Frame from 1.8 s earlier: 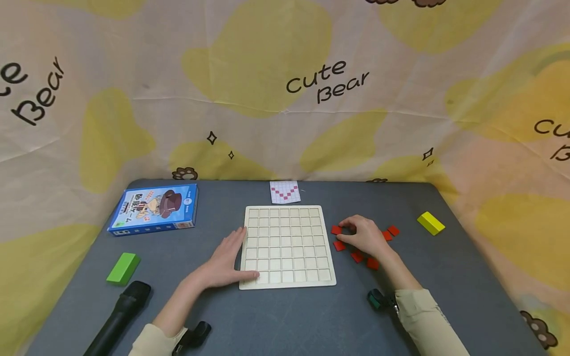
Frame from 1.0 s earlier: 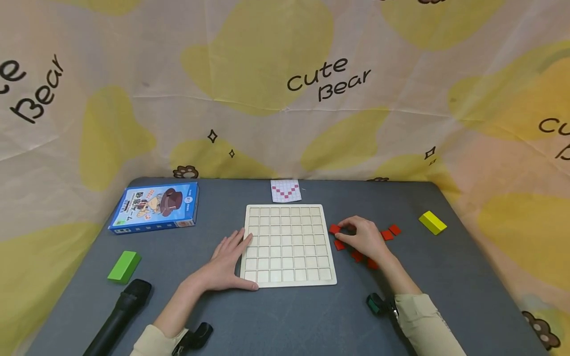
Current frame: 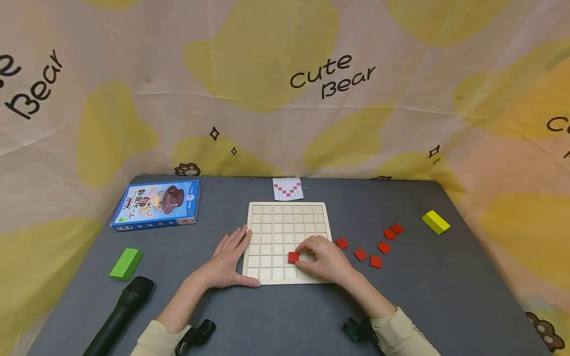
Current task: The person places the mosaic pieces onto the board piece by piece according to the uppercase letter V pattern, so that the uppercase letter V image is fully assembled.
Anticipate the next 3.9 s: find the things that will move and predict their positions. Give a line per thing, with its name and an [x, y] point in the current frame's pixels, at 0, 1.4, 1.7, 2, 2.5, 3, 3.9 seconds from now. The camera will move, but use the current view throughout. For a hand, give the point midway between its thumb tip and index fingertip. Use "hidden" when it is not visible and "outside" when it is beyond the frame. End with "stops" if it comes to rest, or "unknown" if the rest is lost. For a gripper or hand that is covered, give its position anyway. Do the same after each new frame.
red square mosaic tile: [342, 243] [342, 243] [342, 243] [342, 243] [342, 243] [336, 240] [287, 245]
right hand: [293, 259] [320, 248] [343, 243] [341, 244] [339, 245] [334, 241] [285, 247]

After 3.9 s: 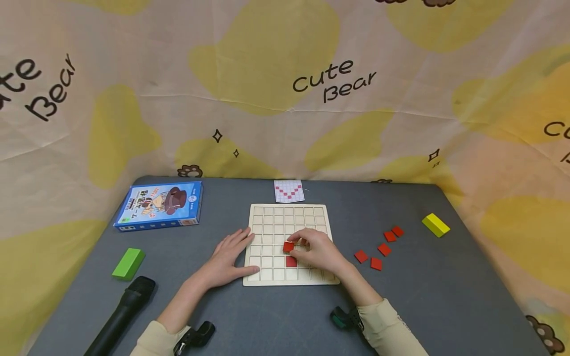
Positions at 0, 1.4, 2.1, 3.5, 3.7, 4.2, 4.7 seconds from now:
red square mosaic tile: [362, 256] hidden [361, 256] [327, 243] [313, 243] [289, 242] [272, 239]
right hand: [286, 248] [312, 245] [357, 255] [323, 244] [311, 244] [286, 243] [268, 239]

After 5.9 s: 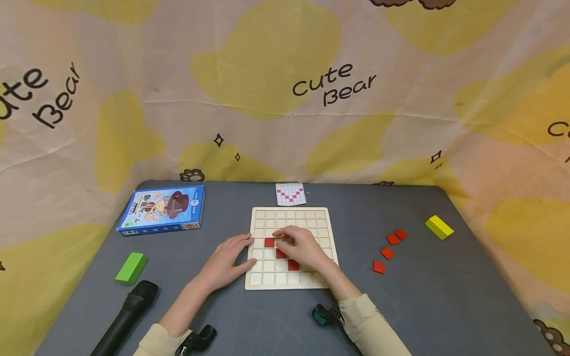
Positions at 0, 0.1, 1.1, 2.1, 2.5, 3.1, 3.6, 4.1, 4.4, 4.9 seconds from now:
red square mosaic tile: [387, 253] [387, 253] hidden [382, 251] [373, 248] [345, 239] [319, 237] [292, 238] [278, 237] [264, 233]
right hand: [272, 240] [280, 240] [365, 245] [378, 251] [370, 248] [342, 240] [316, 238] [288, 238] [273, 237] [259, 233]

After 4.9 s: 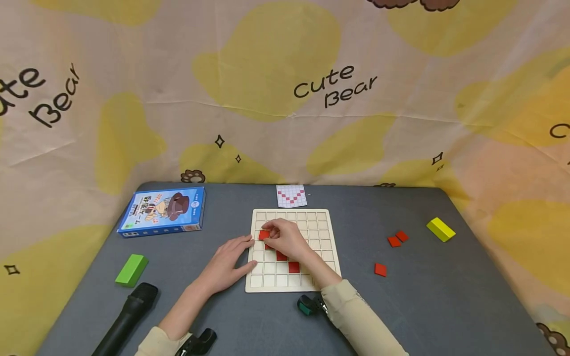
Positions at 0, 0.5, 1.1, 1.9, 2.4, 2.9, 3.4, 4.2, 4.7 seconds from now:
red square mosaic tile: [380, 269] [380, 269] [380, 269] [380, 269] [380, 269] [380, 270] [374, 263] [343, 254] [320, 255]
right hand: [260, 235] [256, 233] [262, 229] [324, 233] [362, 256] [376, 271] [371, 265] [338, 256] [316, 257]

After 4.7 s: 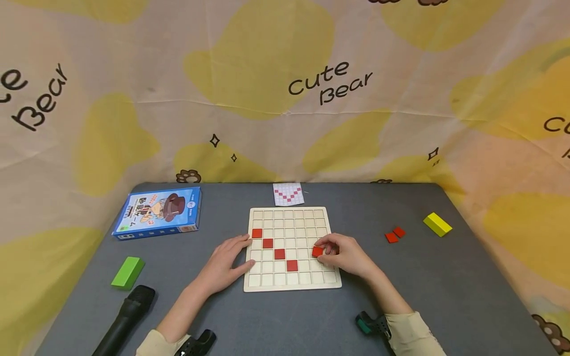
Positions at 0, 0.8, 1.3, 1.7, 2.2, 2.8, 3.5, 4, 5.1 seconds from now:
red square mosaic tile: [318, 251] [304, 252] stops
red square mosaic tile: [391, 237] [391, 237] [391, 237] [391, 237] [391, 237] [382, 236] [374, 236] [353, 234] [314, 241]
right hand: [314, 254] [300, 253] [307, 249] [334, 241] [375, 236] [379, 236] [371, 235] [350, 234] [310, 241]

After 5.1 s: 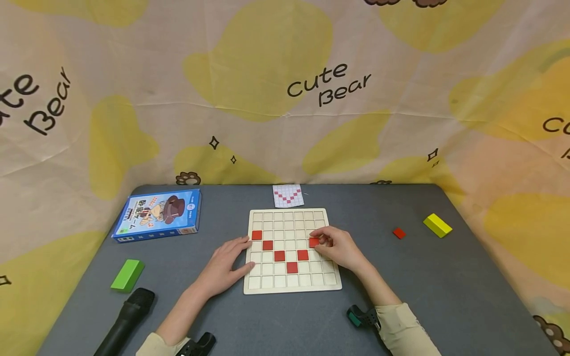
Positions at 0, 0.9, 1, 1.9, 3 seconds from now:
red square mosaic tile: [399, 233] [399, 233] [399, 233] [398, 233] [352, 231]
right hand: [310, 242] [340, 231] [350, 230] [396, 233] [351, 231]

